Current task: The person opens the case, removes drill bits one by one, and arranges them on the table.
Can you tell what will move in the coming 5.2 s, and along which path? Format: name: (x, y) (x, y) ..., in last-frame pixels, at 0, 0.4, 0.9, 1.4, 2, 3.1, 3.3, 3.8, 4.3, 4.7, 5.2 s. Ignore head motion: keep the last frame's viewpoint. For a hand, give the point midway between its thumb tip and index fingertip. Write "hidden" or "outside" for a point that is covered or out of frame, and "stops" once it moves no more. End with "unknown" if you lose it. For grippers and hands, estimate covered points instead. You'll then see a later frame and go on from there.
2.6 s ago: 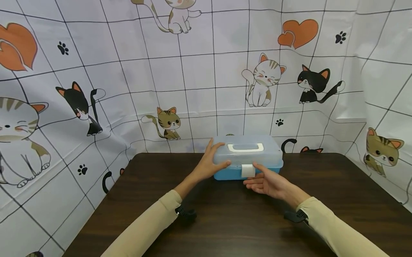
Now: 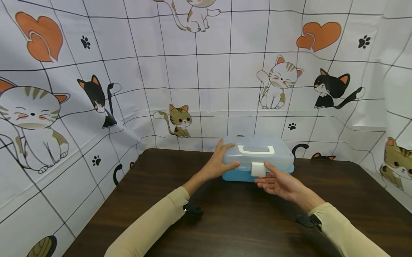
right hand: (260, 168) (261, 172) (261, 171) (260, 173) (260, 179) (259, 183) (259, 182) (259, 180) (284, 154) (283, 157) (281, 159)

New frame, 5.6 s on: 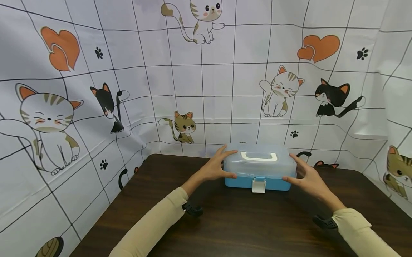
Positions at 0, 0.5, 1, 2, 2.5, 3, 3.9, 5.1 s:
blue plastic tool case with clear lid: (259, 167) (260, 167) (259, 168) (260, 169) (260, 170) (259, 171) (260, 177) (262, 182)
left hand: (234, 163) (234, 163) (234, 163) (233, 156) (229, 154) (226, 154) (223, 145) (220, 148)
right hand: (284, 165) (285, 165) (285, 165) (292, 161) (293, 158) (293, 158) (297, 153) (295, 153)

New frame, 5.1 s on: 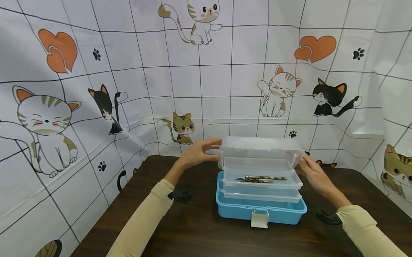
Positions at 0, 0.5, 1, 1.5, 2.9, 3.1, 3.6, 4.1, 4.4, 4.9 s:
blue plastic tool case with clear lid: (261, 182) (260, 187) (263, 193) (263, 197) (254, 199) stops
left hand: (219, 149) (218, 147) (219, 146) (220, 150) (214, 166) stops

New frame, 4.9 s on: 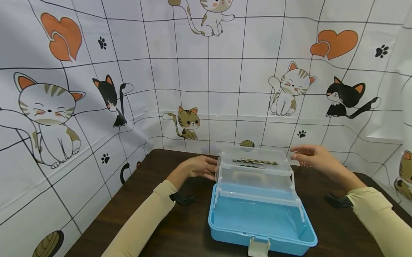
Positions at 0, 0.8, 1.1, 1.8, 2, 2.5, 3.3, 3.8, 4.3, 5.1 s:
large gold drill bit: (259, 161) (259, 161) (259, 161) (259, 161) (259, 161) (259, 161) (260, 163) (260, 163) (262, 162) (278, 151)
right hand: (288, 153) (268, 160) (269, 162) (266, 161) (265, 162) (265, 163) (264, 165) (265, 162) (268, 160) (286, 151)

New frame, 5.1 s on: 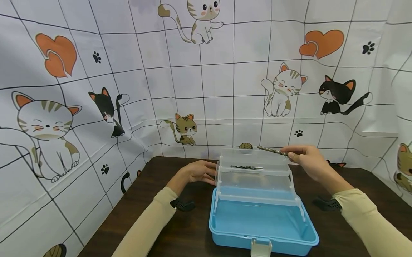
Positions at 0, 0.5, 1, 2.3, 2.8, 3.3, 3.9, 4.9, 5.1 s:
large gold drill bit: (274, 151) (297, 156) (303, 169) (307, 181) (308, 181) (307, 182) (303, 180) (303, 180) hidden
right hand: (282, 151) (304, 158) (305, 168) (310, 179) (308, 179) (310, 177) (306, 161) (260, 159) (257, 160)

